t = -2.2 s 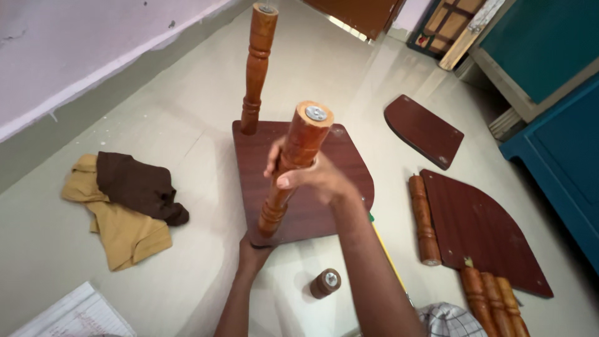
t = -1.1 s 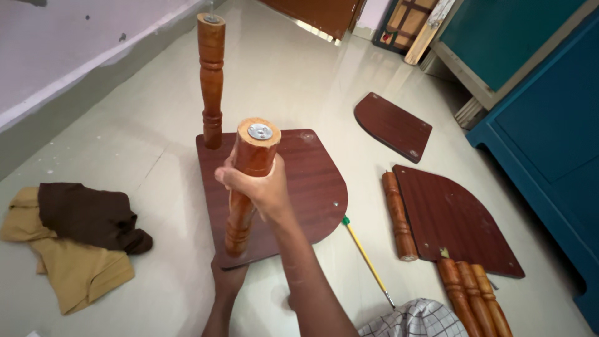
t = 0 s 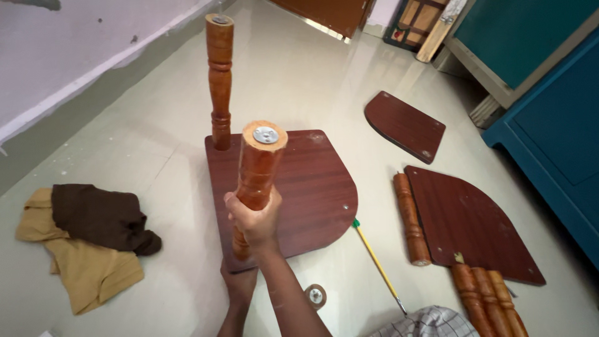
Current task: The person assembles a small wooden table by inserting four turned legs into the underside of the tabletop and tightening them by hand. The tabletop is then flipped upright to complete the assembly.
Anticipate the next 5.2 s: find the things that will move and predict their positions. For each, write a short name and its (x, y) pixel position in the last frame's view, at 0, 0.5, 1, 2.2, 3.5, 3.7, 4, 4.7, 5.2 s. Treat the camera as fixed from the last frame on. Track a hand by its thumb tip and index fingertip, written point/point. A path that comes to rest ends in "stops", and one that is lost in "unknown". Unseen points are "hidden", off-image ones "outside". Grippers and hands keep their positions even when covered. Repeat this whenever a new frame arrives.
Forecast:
dark red wooden tabletop panel: (284, 195) (283, 197) (280, 192) (261, 194) (253, 192) (256, 193) (258, 186) (241, 204) (231, 206)
turned wooden leg with metal socket: (254, 192) (255, 194) (252, 192) (150, 156) (132, 153) (135, 144) (153, 93) (171, 81) (171, 86)
left hand: (258, 257)/(247, 247) (255, 262)/(247, 250) (258, 257)/(229, 249) (178, 244)/(156, 237) (235, 239)/(210, 245) (231, 234)/(206, 238) (199, 215)/(198, 212) (157, 234)/(138, 236) (263, 252)/(260, 249)
right hand: (228, 196)/(238, 187) (229, 213)/(235, 205) (270, 215)/(270, 193) (315, 233)/(313, 236) (330, 165)/(320, 163) (332, 173)/(321, 171) (338, 190)/(329, 185) (327, 244)/(328, 242) (309, 319)/(299, 277)

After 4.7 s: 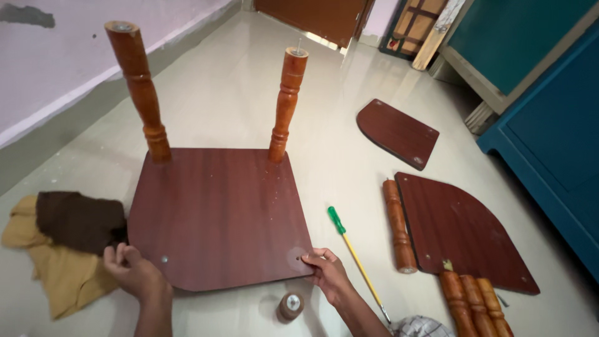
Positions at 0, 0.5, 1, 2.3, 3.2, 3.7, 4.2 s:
dark red wooden tabletop panel: (220, 215) (209, 218) (216, 219) (213, 222) (211, 220) (214, 224) (210, 227)
turned wooden leg with bolt: (398, 226) (398, 226) (398, 226) (398, 226) (388, 193) (335, 208) (324, 226)
short round wooden foot: (290, 306) (285, 302) (285, 292) (272, 298) hidden hidden hidden
left hand: (133, 247)/(116, 249) (240, 263)/(241, 261) (239, 265)/(241, 263) (291, 294)/(266, 280) (290, 289)/(278, 285) (297, 292)/(285, 278) (296, 292)/(286, 280)
right hand: (308, 255)/(311, 252) (283, 334)/(276, 290) (277, 302)/(282, 288) (318, 275)/(316, 261) (374, 222)/(371, 211) (296, 264)/(308, 227) (283, 284)/(287, 253)

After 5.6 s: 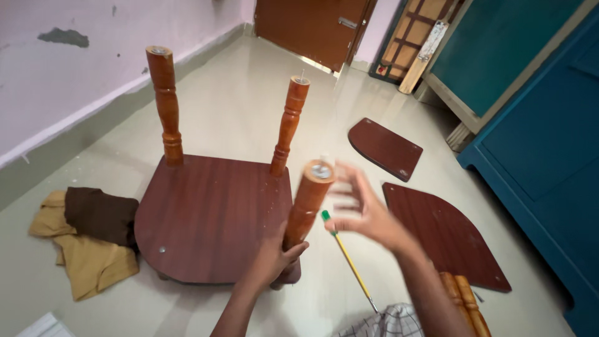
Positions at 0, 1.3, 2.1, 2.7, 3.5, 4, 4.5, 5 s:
turned wooden leg with bolt: (306, 211) (320, 208) (305, 206) (304, 204) (308, 204) (309, 211) stops
left hand: (307, 245)/(295, 218) (292, 282)/(284, 269) stops
right hand: (330, 227)/(341, 170) (334, 196)/(340, 158) (313, 195)/(318, 160) (311, 193)/(318, 158) (327, 183)/(319, 162) (323, 184)/(318, 162) (345, 184)/(321, 162) (331, 183)/(326, 160)

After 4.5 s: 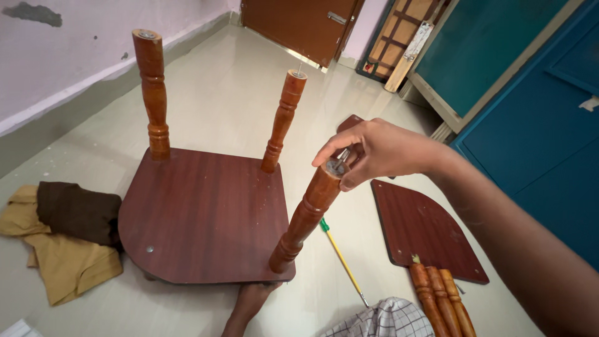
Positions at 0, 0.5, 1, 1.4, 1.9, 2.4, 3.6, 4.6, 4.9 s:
turned wooden leg with bolt: (309, 215) (305, 219) (309, 214) (307, 211) (303, 210) (306, 207) (309, 208) (263, 207) (313, 212)
left hand: (281, 282)/(274, 270) (280, 284)/(273, 269) (281, 282)/(274, 270) (279, 279)/(271, 265) (283, 275)/(279, 262) (287, 264)/(283, 258) (284, 267)/(278, 264) (289, 271)/(276, 261) (287, 272)/(271, 261)
right hand: (346, 189)/(319, 164) (330, 187)/(324, 162) (334, 189)/(319, 159) (331, 225)/(299, 173) (278, 242)/(284, 229) (274, 230)/(282, 219) (295, 217)/(299, 197) (245, 200)/(255, 185) (311, 197)/(318, 181)

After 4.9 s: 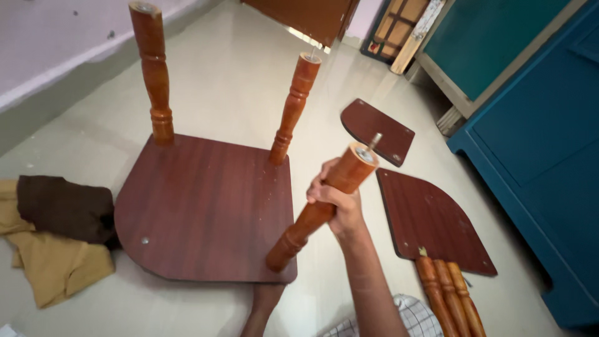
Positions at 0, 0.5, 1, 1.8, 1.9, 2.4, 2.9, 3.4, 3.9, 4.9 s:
dark red wooden tabletop panel: (206, 208) (209, 208) (208, 206) (206, 206) (207, 200) (205, 202) (208, 203) (210, 202) (222, 202) (206, 202)
turned wooden leg with bolt: (320, 208) (347, 195) (329, 203) (319, 204) (321, 203) (333, 208) (323, 203) (329, 199) (333, 199) (319, 207)
left hand: (290, 265)/(274, 254) (288, 260)/(280, 255) (291, 266)/(285, 256) (293, 254)/(288, 252) (296, 256)/(291, 250) (295, 264)/(290, 251) (295, 265)/(288, 246) (299, 264)/(295, 250) (299, 270)/(285, 248) (295, 265)/(290, 255)
right hand: (318, 191)/(326, 173) (357, 176)/(363, 159) (336, 186)/(339, 169) (297, 219)/(304, 201) (279, 241)/(284, 228) (287, 244)/(288, 229) (282, 245)/(282, 232) (287, 243)/(288, 231) (284, 245)/(286, 233) (296, 252)/(290, 221)

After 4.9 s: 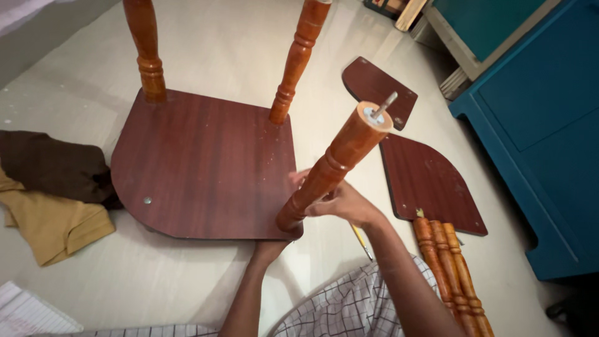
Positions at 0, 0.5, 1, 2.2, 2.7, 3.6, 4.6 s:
turned wooden leg with bolt: (329, 170) (322, 170) (323, 169) (331, 173) (399, 194) (380, 196) (356, 191)
right hand: (306, 215)/(298, 184) (288, 206)/(306, 183) (297, 202)/(305, 179) (291, 221)/(295, 202) (347, 215)/(345, 193) (363, 213)/(352, 192) (324, 209)/(317, 195)

